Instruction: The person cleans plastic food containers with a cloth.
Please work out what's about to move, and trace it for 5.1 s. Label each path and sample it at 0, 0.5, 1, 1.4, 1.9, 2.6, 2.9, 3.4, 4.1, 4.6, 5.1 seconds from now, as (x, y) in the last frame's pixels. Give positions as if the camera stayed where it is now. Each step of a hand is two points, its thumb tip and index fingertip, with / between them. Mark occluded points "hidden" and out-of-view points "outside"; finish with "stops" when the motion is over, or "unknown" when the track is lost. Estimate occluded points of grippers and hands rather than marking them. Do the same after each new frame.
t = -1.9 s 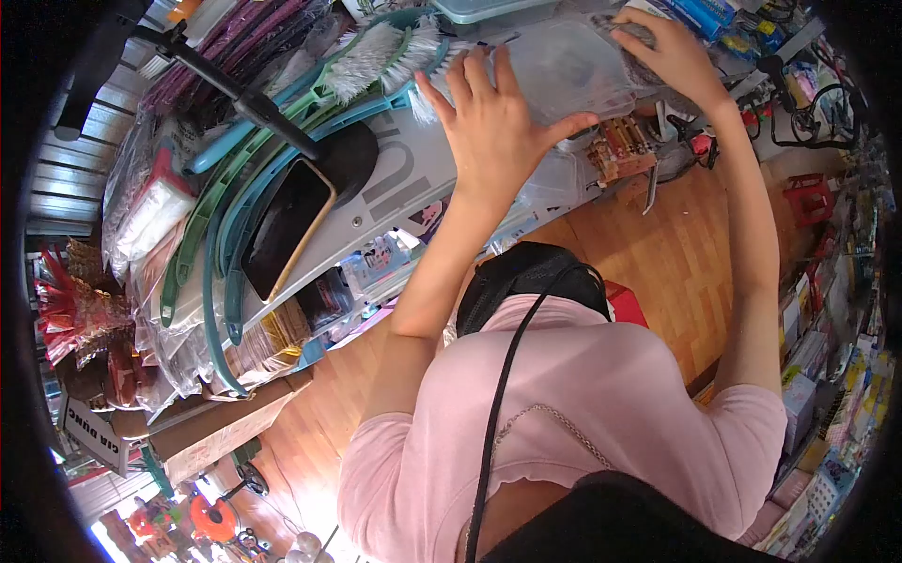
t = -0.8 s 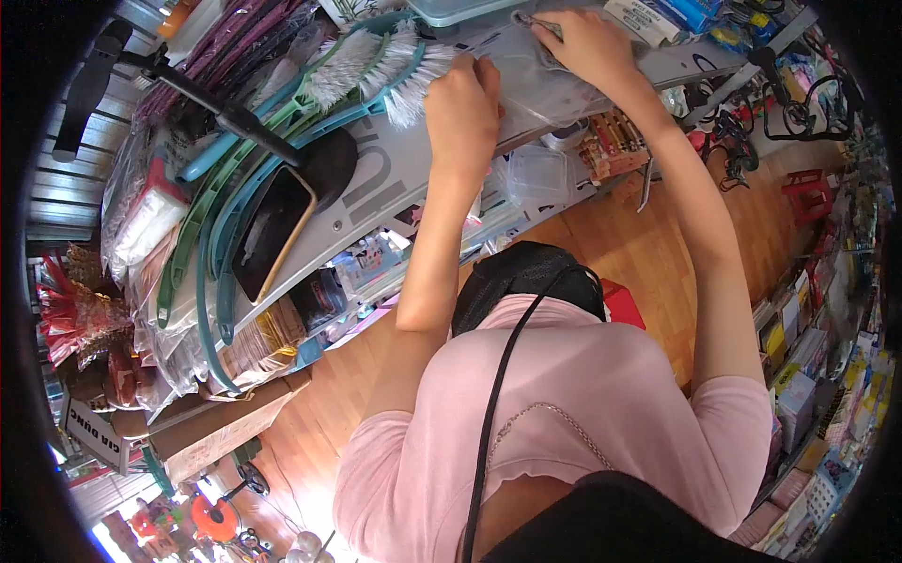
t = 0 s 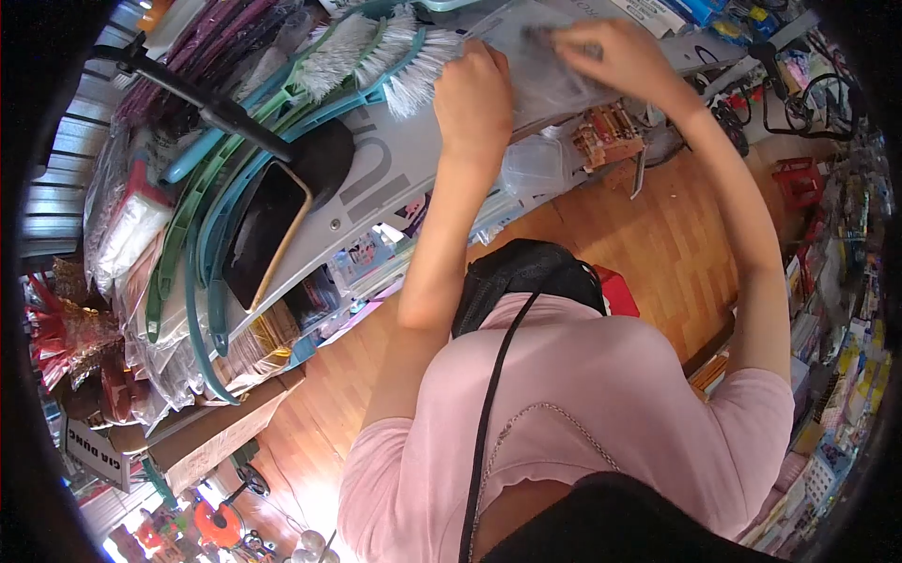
gray cleaning cloth: (567, 46) (609, 53) (599, 39) (657, 121) (712, 159) (707, 174) (704, 173) (700, 165) (701, 137) (544, 39) (537, 35)
clear plastic lid: (538, 62) (547, 61) (541, 56) (535, 51) (523, 72) (570, 68) (570, 68) (570, 68) hidden hidden hidden
clear plastic lid: (533, 165) (533, 165) (533, 165) (533, 165) (533, 165) (533, 165) (535, 168) (591, 185) (548, 51) (512, 56) (520, 59)
left hand: (487, 50)/(481, 65) (494, 52)/(483, 66) (493, 51)/(482, 65) (490, 42)/(477, 68) (502, 30)/(465, 31) (543, 195)/(540, 177) (536, 191)/(536, 185) (598, 195)/(598, 188) (592, 89)/(555, 42) (555, 101)/(463, 37) (559, 112)/(467, 42)
right hand: (563, 56)/(548, 41) (586, 39)/(569, 25) (575, 38)/(564, 25) (635, 114)/(612, 96) (707, 147)/(690, 128) (699, 156)/(688, 146) (697, 154)/(686, 142) (696, 145)/(686, 134) (706, 103)/(697, 92) (530, 23)/(527, 10) (525, 54)/(502, 43)

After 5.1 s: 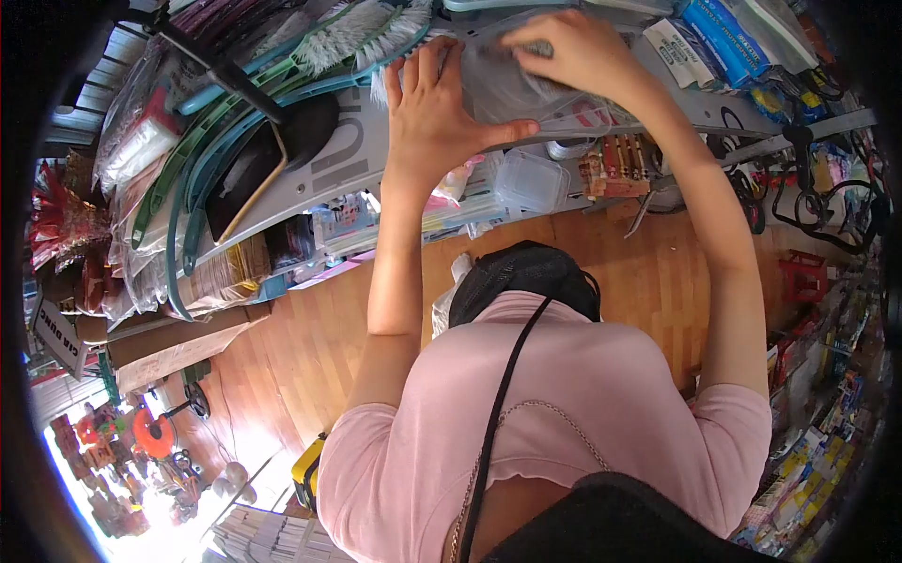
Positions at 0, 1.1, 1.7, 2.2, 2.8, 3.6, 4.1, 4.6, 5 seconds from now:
gray cleaning cloth: (538, 53) (528, 88) (550, 61) (565, 52) (582, 39) (569, 51) (565, 46) (610, 69) (671, 70)
clear plastic lid: (519, 73) (531, 65) (519, 69) (521, 68) (528, 70) (524, 71) (524, 72) (530, 63) (548, 55)
left hand: (532, 135)/(459, 47) (528, 134)/(466, 43) (530, 135)/(465, 46) (531, 137)/(465, 46) (528, 135)/(468, 42) (530, 135)/(463, 45) (531, 136)/(461, 46) (536, 134)/(466, 42) (538, 150)/(533, 82)
right hand: (519, 70)/(502, 54) (503, 88)/(499, 76) (527, 63)/(517, 49) (545, 58)/(535, 46) (549, 54)/(536, 42) (533, 40)/(532, 28) (549, 38)/(552, 28) (587, 31)/(592, 21) (670, 30)/(668, 19)

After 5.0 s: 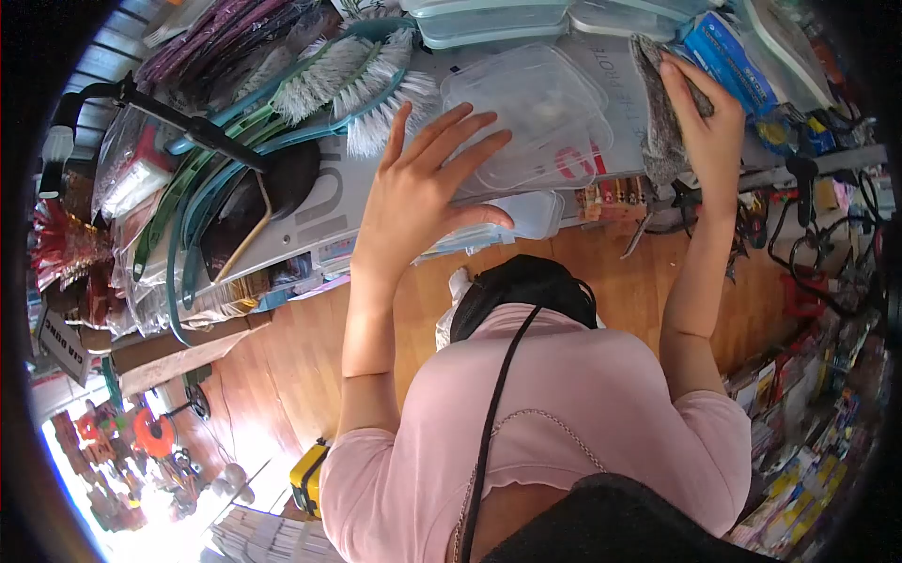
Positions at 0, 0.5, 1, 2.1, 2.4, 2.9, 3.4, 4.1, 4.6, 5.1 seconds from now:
gray cleaning cloth: (662, 115) (676, 145) (655, 161) (567, 110) (509, 113) (521, 128) (539, 134) (569, 122) (561, 115) (573, 131)
clear plastic lid: (524, 106) (514, 99) (590, 141) (536, 109) (551, 110) (557, 107) (550, 105) (533, 109) (531, 109) (523, 107)
left hand: (510, 211)/(507, 137) (442, 46)/(438, 46) (665, 239)/(665, 130) (569, 135)/(563, 96) (498, 142)/(492, 99) (505, 149)/(488, 109) (527, 161)/(519, 122) (557, 129)/(549, 112) (520, 134)/(523, 112) (546, 141)/(564, 109)
right hand: (664, 70)/(664, 54) (688, 111)/(681, 92) (709, 110)/(656, 80) (552, 154)/(580, 62) (550, 163)/(590, 55) (552, 154)/(603, 54) (548, 158)/(603, 50) (549, 164)/(591, 53) (551, 163)/(594, 53) (552, 155)/(594, 51)

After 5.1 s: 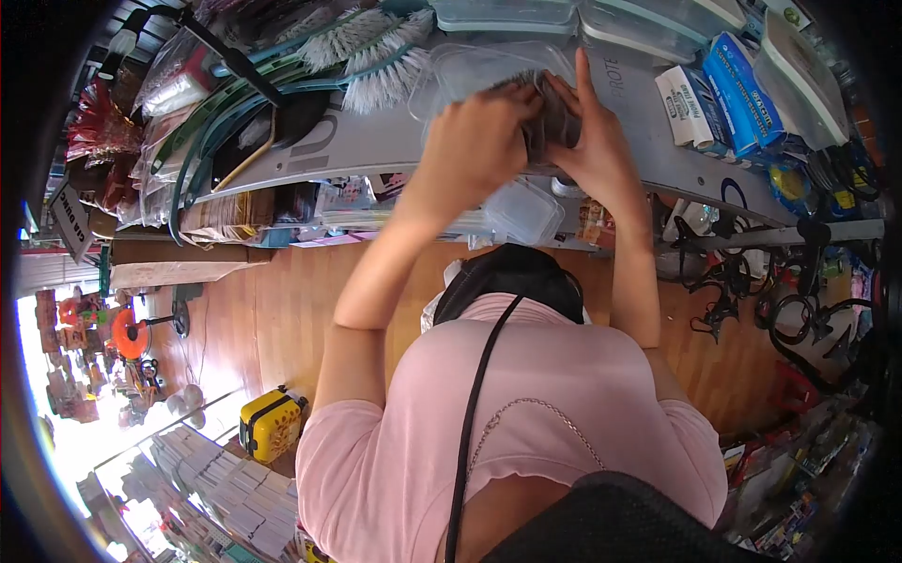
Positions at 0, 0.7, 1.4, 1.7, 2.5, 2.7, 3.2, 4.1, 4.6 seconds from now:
gray cleaning cloth: (543, 118) (428, 145) (393, 146) (388, 148) (392, 149) (393, 149) (395, 150) (396, 152) (404, 132)
clear plastic lid: (502, 90) (503, 90) (504, 111) stops
clear plastic lid: (524, 211) (524, 211) (524, 211) (524, 211) (519, 205) (518, 203) (518, 204) (516, 203) (558, 259)
left hand: (512, 121)/(540, 96) (395, 140)/(403, 107) (362, 126)/(390, 98) (365, 126)/(391, 100) unknown
right hand: (526, 142)/(587, 50) (527, 134)/(577, 60) (540, 237)/(544, 216) (522, 239)/(522, 214) (521, 226)/(525, 224) (520, 224)/(526, 221) (512, 230)/(517, 227) (492, 204)/(495, 199) (577, 277)/(575, 263)

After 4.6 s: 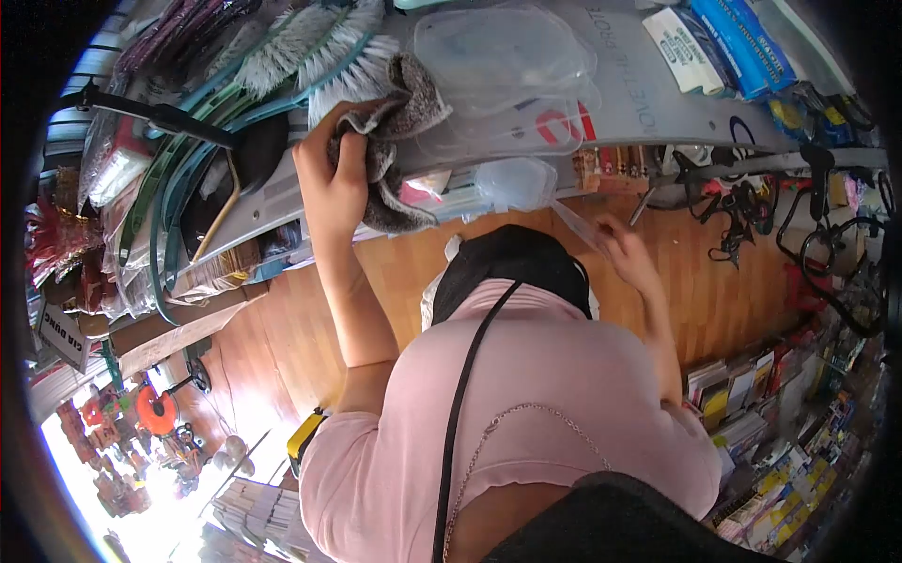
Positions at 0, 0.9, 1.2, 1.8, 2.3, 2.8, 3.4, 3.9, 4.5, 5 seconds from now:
gray cleaning cloth: (395, 138) (318, 120) (534, 63) (539, 38) (546, 55) (534, 54) (534, 49) (530, 53) (515, 55) (419, 165)
clear plastic lid: (581, 228) (506, 68) (506, 62) (503, 58) (499, 60) (490, 65) (488, 76) (486, 73) (485, 71) (484, 64)
left hand: (350, 129)/(367, 106) (269, 135)/(273, 84) (510, 69)/(541, 19) (532, 65)/(526, 21) (513, 78)/(508, 42) (501, 59)/(467, 22) (532, 76)/(509, 43) (522, 70)/(490, 25) (506, 67)/(479, 26) (401, 177)/(432, 134)
right hand: (600, 239)/(594, 225) (533, 124)/(555, 25) (528, 115)/outside (527, 114)/(567, 9) (528, 114)/(570, 5) (529, 115)/(568, 1) (533, 116)/(564, 3) (533, 113)/(560, 1) (538, 110)/(558, 3) (533, 122)/(551, 32)

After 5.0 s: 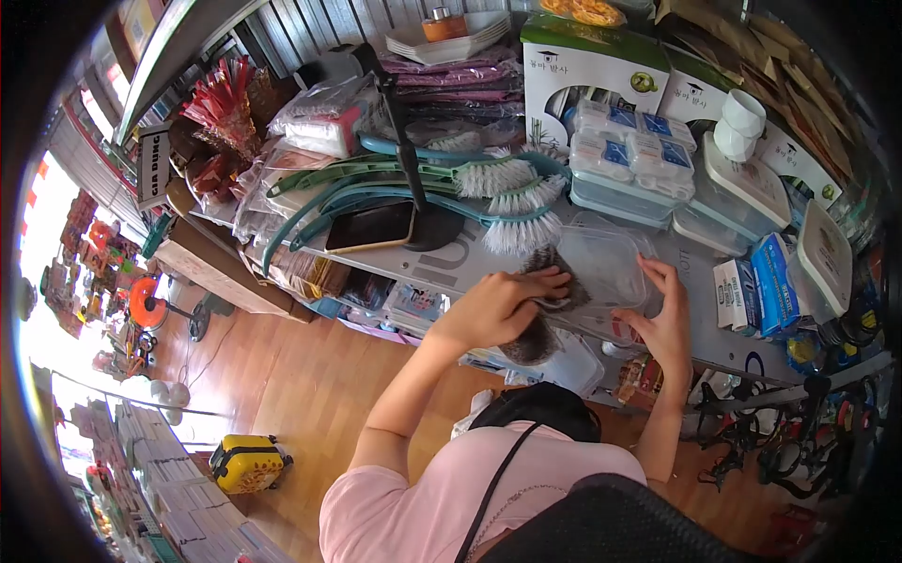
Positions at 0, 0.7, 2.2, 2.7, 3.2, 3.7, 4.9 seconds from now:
gray cleaning cloth: (541, 307) (463, 279) (646, 289) (638, 294) (648, 299) (647, 293) (638, 295)
clear plastic lid: (603, 267) (610, 259) (621, 272) stops
left hand: (529, 308)/(557, 294) (444, 275)/(446, 268) (634, 312)/(655, 292) (620, 314)/(642, 301) (629, 311)/(651, 300) (630, 299)/(649, 288) (628, 293)/(646, 280)
right hand: (612, 316)/(648, 262) (654, 260)/(656, 254) (628, 318)/(673, 247) (629, 314)/(673, 252) (631, 319)/(673, 258) (630, 314)/(669, 256) (638, 313)/(674, 252)

